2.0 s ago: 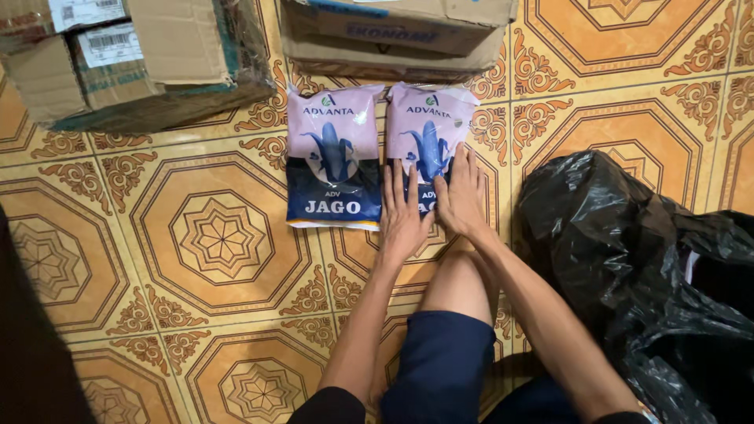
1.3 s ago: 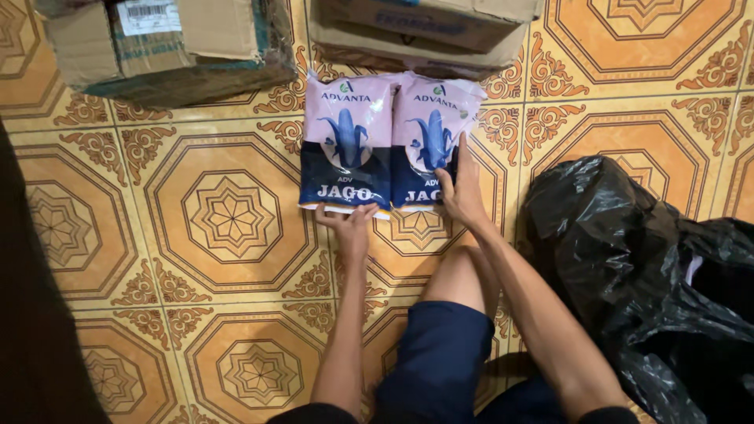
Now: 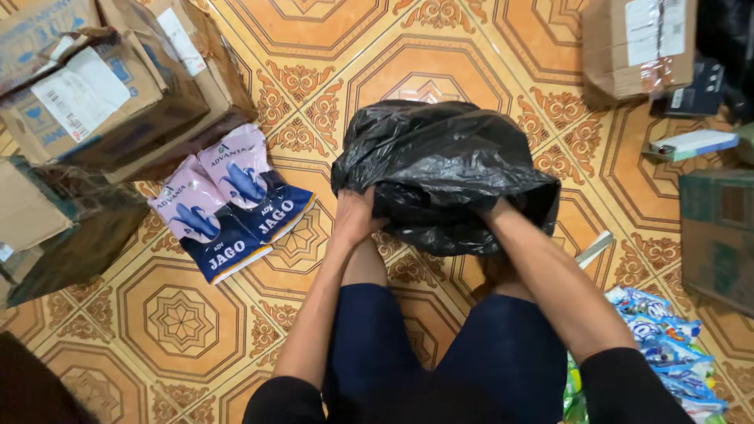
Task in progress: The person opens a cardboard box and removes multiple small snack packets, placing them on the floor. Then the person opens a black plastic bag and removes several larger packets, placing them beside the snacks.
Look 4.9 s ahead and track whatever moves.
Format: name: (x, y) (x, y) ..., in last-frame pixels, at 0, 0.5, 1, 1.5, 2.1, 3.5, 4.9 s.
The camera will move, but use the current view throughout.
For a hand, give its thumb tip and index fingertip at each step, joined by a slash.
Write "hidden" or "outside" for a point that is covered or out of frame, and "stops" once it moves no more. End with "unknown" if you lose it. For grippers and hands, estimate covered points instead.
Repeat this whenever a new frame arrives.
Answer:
pink and navy JAGO seed packet: hidden (398, 170) (419, 221) (336, 337) (297, 330) (181, 341) (140, 258)
black plastic bag: (442, 174) (443, 177) (405, 265) outside outside outside (392, 207)
left hand: (386, 221)/(373, 182) (394, 205)/(370, 188) (341, 246)/(334, 218) (315, 386)/(316, 349) (220, 419)/(234, 379) (163, 417)/(178, 385) (369, 238)/(359, 231)
right hand: (448, 179)/(451, 154) (456, 161)/(454, 136) (469, 249)/(452, 212) outside/(288, 420) outside/(376, 401) (157, 369)/(168, 336) (401, 227)/(410, 219)

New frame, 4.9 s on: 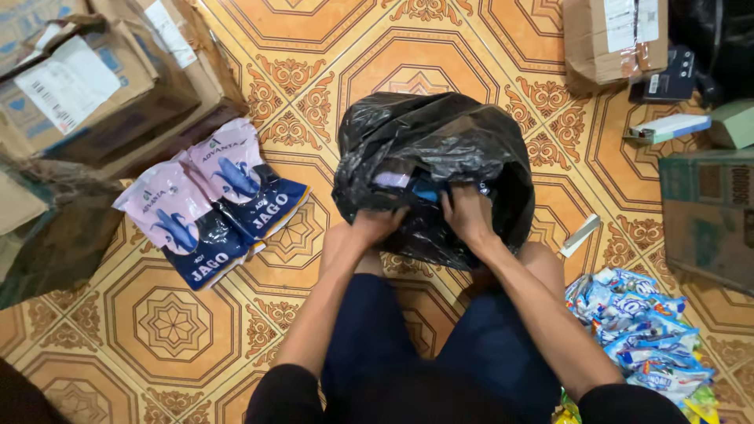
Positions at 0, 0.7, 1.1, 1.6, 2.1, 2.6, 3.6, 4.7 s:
pink and navy JAGO seed packet: hidden hidden (444, 197) (461, 172) (419, 164) (321, 219) (280, 213) (220, 175)
black plastic bag: (432, 174) (431, 179) (424, 194) (474, 264) (474, 264) (474, 264) (474, 264) (420, 144)
left hand: (408, 210)/(396, 204) (434, 117)/(429, 106) (398, 99)/(418, 129) (405, 227)/(425, 194) (362, 310)/(342, 261) (238, 309)/(240, 301) (249, 293)/(201, 277) (359, 171)/(340, 121)
right hand: (443, 194)/(452, 185) (474, 174)/(473, 173) (492, 239)/(484, 233) (530, 210)/(509, 216) (409, 312)/(439, 239) (279, 317)/(287, 296) (230, 278)/(236, 254) (461, 159)/(495, 95)

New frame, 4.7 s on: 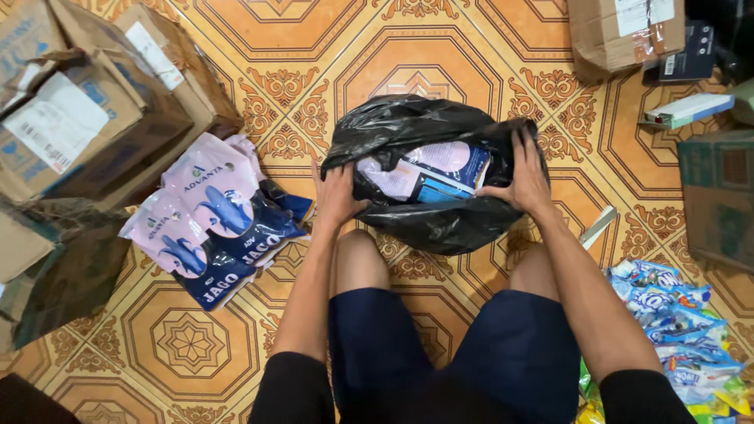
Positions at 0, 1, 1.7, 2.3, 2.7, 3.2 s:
pink and navy JAGO seed packet: (442, 170) (443, 179) (435, 240) (354, 290) (293, 329) (204, 335)
black plastic bag: (432, 174) (441, 182) (435, 271) (435, 271) (435, 271) (451, 298)
left hand: (368, 205)/(348, 155) (419, 218)/(409, 187) (407, 273)/(415, 233) (286, 300)/(300, 279) (204, 352)/(217, 324) (121, 390)/(144, 346)
right hand: (476, 194)/(513, 129) (460, 191)/(456, 200) (443, 222)/(436, 243) (419, 315)/(432, 259) (431, 383)/(400, 319) (430, 354)/(465, 315)

